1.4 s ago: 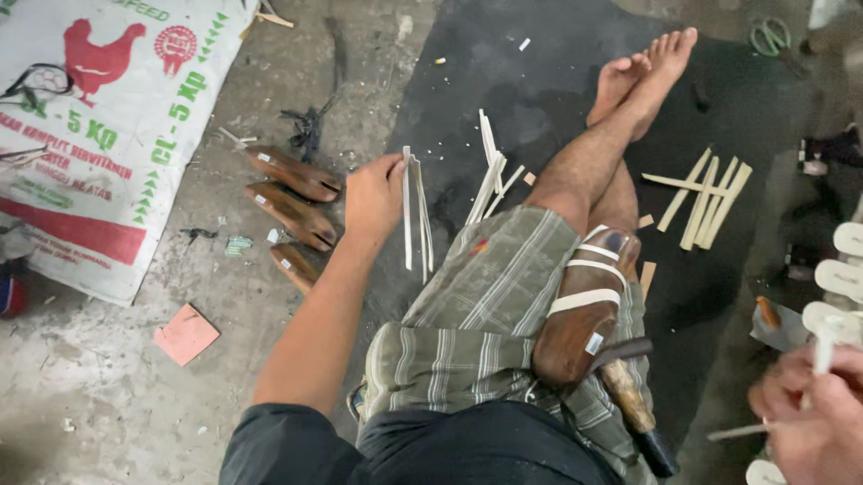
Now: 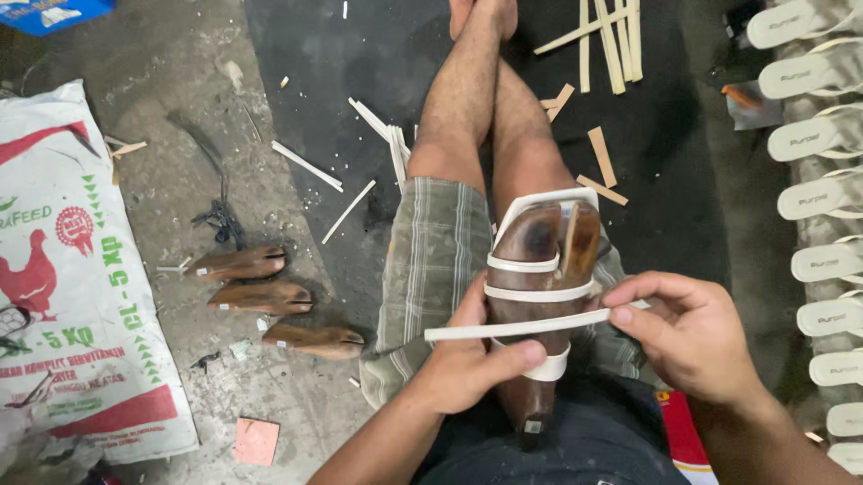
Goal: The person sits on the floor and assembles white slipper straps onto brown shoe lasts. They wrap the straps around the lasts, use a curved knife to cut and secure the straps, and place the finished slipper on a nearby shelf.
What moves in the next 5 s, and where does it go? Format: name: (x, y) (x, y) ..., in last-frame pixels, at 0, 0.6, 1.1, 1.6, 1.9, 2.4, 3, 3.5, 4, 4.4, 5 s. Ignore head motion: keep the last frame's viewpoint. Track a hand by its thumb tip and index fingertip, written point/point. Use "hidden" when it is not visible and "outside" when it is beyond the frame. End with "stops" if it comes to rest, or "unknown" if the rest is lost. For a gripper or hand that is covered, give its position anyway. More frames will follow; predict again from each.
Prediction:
brown shoe last with white slipper: (537, 307) (548, 308) (530, 304) (484, 357) (480, 364) (478, 382) (516, 377) (607, 349) (658, 354) (706, 357) (561, 208)
white strap: (529, 326) (529, 339) (522, 325) (491, 367) (487, 381) (487, 422) (530, 431) (603, 347) (633, 345) (680, 422) (565, 225)
cobbler's hammer with wooden handle: (599, 286) (599, 286) (599, 286) (599, 286) (599, 286) (599, 286) (599, 286) (599, 286) (599, 286) (599, 286) (653, 312)
left hand: (537, 348)/(517, 265) (551, 337)/(519, 277) (513, 314)/(512, 268) (441, 339)/(499, 313) (435, 351)/(514, 331) (438, 393)/(512, 343) (503, 406)/(548, 343) (565, 340)/(548, 331) (569, 329)/(579, 337) (642, 392)/(661, 339) (544, 233)/(525, 197)
right hand: (617, 309)/(611, 298) (622, 324)/(615, 315) (598, 323)/(594, 308) (554, 354)/(541, 343) (550, 364)/(535, 359) (552, 393)/(538, 385) (547, 377)/(509, 313) (660, 210)/(623, 222) (747, 210)/(696, 232) outside/(755, 247) (629, 325)/(628, 286)

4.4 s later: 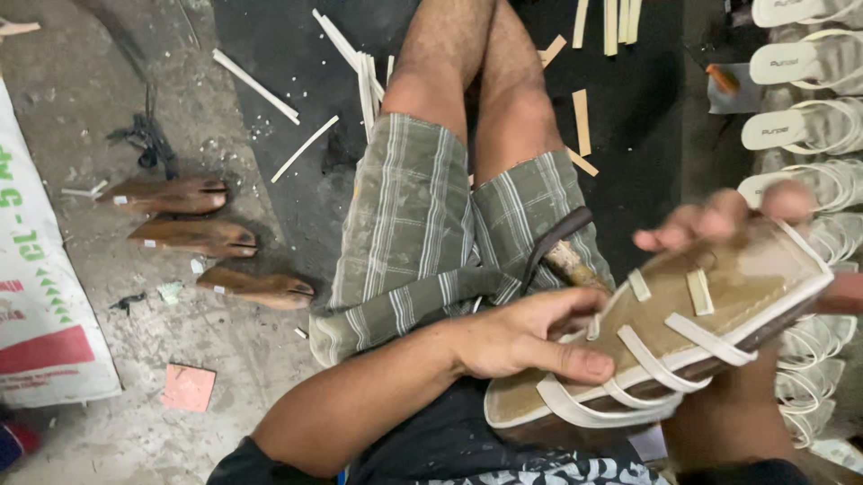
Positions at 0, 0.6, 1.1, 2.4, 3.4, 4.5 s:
brown shoe last with white slipper: (661, 334) (545, 168) (525, 151) (527, 161) (527, 156) (513, 168)
white strap: (634, 397) (543, 189) (529, 178) (530, 187) (526, 184) (511, 198)
cobbler's hammer with wooden handle: (569, 260) (616, 287) (593, 217) (708, 250) (679, 247) (566, 324)
left hand: (609, 369)/(624, 315) (521, 194)/(505, 152) (480, 131)/(443, 105) (477, 142)/(458, 118) (474, 128)/(453, 107) (452, 142)/(439, 112)
right hand: (835, 283)/(738, 233) (592, 297)/(595, 258) (596, 258)/(576, 221) (671, 232)/(607, 225) (656, 240)/(605, 249) (582, 330)/(580, 324)

